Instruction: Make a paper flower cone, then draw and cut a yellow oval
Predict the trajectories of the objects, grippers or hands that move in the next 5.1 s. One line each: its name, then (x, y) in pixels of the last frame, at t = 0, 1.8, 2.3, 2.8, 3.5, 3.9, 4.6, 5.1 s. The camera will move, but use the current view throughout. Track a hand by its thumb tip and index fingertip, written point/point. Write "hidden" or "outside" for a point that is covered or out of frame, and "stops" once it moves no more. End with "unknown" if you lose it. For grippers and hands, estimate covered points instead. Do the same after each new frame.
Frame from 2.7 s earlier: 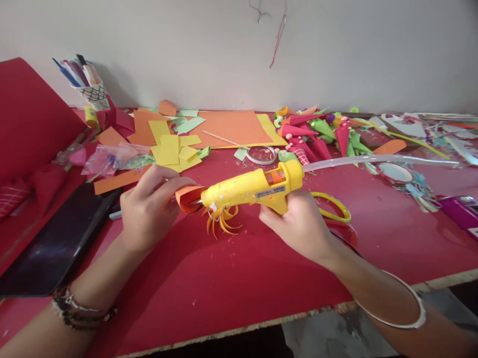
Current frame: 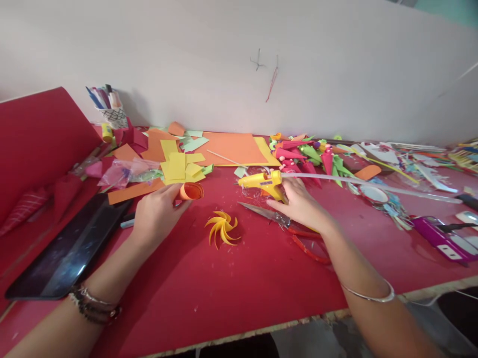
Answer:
orange paper cone: (190, 192) (200, 206) (200, 208) (200, 208) (203, 210) (201, 205) (196, 201) (193, 200)
curled yellow paper petals: (222, 227) (219, 230) (219, 234) (217, 239) (220, 234) (218, 236) (219, 233) (220, 226)
left hand: (187, 198)/(182, 201) (194, 214)/(190, 203) (116, 222)/(103, 196) (204, 222)/(198, 198) (210, 217)/(203, 207) (207, 213)/(200, 203) (203, 208)/(195, 198) (201, 205)/(194, 195)
right hand: (268, 200)/(272, 182) (223, 243)/(221, 221) (225, 246)/(221, 224) (217, 255)/(209, 230) (225, 242)/(220, 231) (225, 245)/(218, 235) (227, 241)/(220, 231) (229, 231)/(224, 220)

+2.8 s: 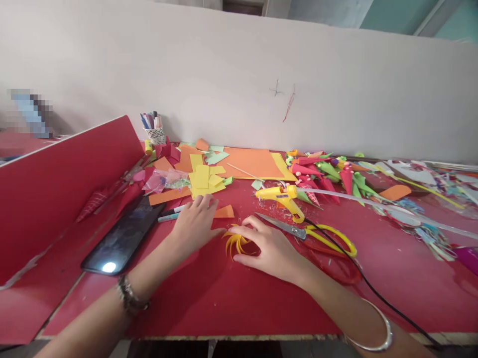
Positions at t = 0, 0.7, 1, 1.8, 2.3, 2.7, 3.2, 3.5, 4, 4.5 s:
orange paper cone: (224, 213) (225, 215) (223, 211) (220, 207) (218, 205) stops
curled yellow paper petals: (237, 242) (240, 238) (239, 239) (240, 236) (241, 230) (243, 238) (250, 244) stops
left hand: (225, 226)/(220, 205) (229, 222)/(223, 213) (227, 219)/(221, 209) (224, 214)/(218, 205) (222, 212)/(217, 202) stops
right hand: (236, 256)/(230, 233) (244, 245)/(240, 235) (244, 247)/(238, 238) (246, 244)/(240, 234) (248, 235)/(244, 225) (248, 235)/(245, 235) (250, 233)/(249, 235) (244, 247)/(237, 232) (242, 257)/(235, 236) (246, 260)/(238, 239)

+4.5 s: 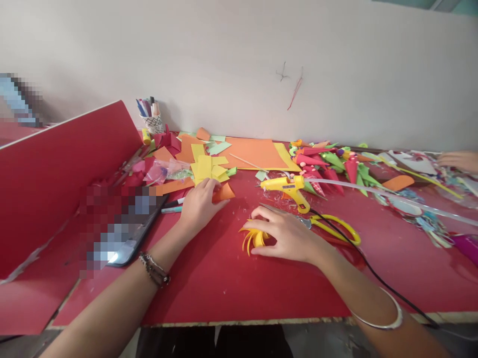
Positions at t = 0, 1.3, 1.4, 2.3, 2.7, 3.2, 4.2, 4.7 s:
orange paper cone: (225, 193) (240, 205) (244, 206) (241, 209) (241, 208) (243, 210) stops
curled yellow paper petals: (255, 237) (268, 199) (268, 197) (264, 203) (264, 199) (265, 202) stops
left hand: (227, 199)/(220, 191) (241, 211)/(238, 200) (242, 213)/(241, 202) (241, 213)/(240, 203) (241, 212)/(240, 203) (244, 215)/(243, 205) (249, 223)/(243, 210) (249, 220)/(245, 208)
right hand: (254, 249)/(245, 229) (276, 199)/(270, 196) (276, 199)/(270, 195) (273, 204)/(262, 203) (273, 199)/(267, 194) (272, 199)/(270, 193) (274, 201)/(271, 194) (272, 202)/(265, 200)

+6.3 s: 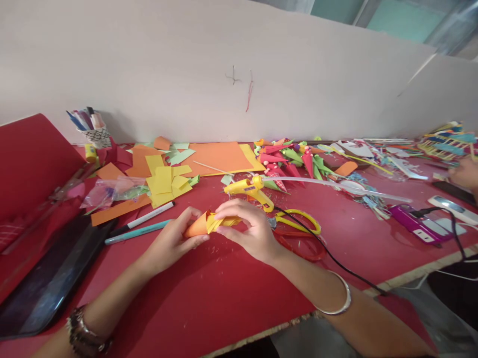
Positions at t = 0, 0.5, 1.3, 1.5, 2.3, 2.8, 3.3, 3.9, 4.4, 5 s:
left hand: (208, 234)/(203, 225) (207, 236)/(202, 229) (210, 241)/(201, 234) (211, 241)/(199, 235) (210, 244)/(199, 235) (209, 240)/(198, 237) (209, 237)/(200, 236) (210, 242)/(205, 238) (210, 238)/(205, 240) (215, 242)/(215, 238)

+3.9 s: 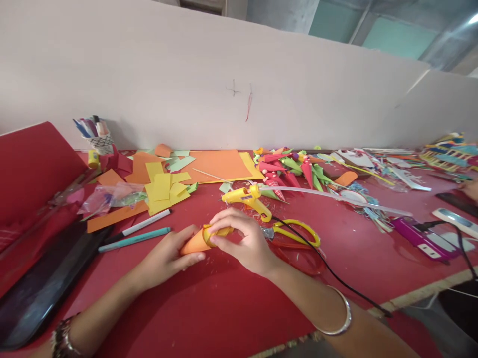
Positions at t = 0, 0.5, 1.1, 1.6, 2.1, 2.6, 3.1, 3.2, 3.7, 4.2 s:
left hand: (204, 252)/(200, 248) (205, 249)/(200, 250) (209, 253)/(210, 248) (209, 252)/(211, 249) (207, 252)/(210, 246) (206, 250)/(209, 244) (200, 252)/(199, 252) (199, 253)/(198, 253) (202, 251)/(201, 251) (203, 249)/(195, 251)
right hand: (213, 238)/(210, 236) (213, 240)/(209, 237) (211, 242)/(205, 235) (211, 243)/(205, 236) (210, 243)/(206, 235) (212, 241)/(206, 234) (211, 242)/(204, 236) (211, 242)/(204, 235) (208, 243)/(204, 233) (215, 231)/(207, 223)

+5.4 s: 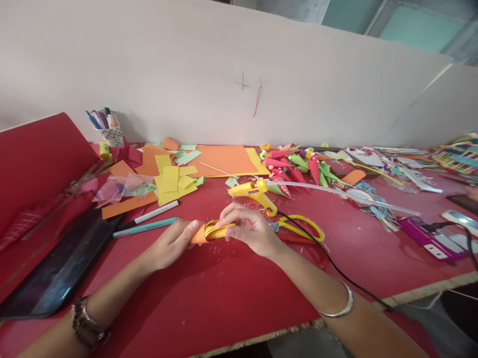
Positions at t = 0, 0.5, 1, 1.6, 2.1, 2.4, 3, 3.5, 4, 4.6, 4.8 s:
orange paper cone: (199, 235) (202, 237) (200, 239) (199, 240) (200, 238) (200, 237) (201, 235) (212, 223) (218, 224) (232, 218) (229, 220)
curled yellow paper petals: (217, 231) (218, 233) (216, 236) (214, 238) (213, 232) (212, 236) (217, 235) (229, 218) (217, 212) (221, 215) (216, 218)
left hand: (200, 221)/(191, 245) (202, 228)/(203, 244) stops
right hand: (225, 231)/(218, 229) (229, 230)/(216, 232) (225, 237)/(215, 236) (222, 242)/(213, 238) (228, 235)/(214, 221) (223, 244)/(212, 229) (222, 258)/(211, 206) (214, 234)/(210, 208) (215, 228)/(209, 217) (229, 223)/(223, 213) (224, 226)/(220, 217)

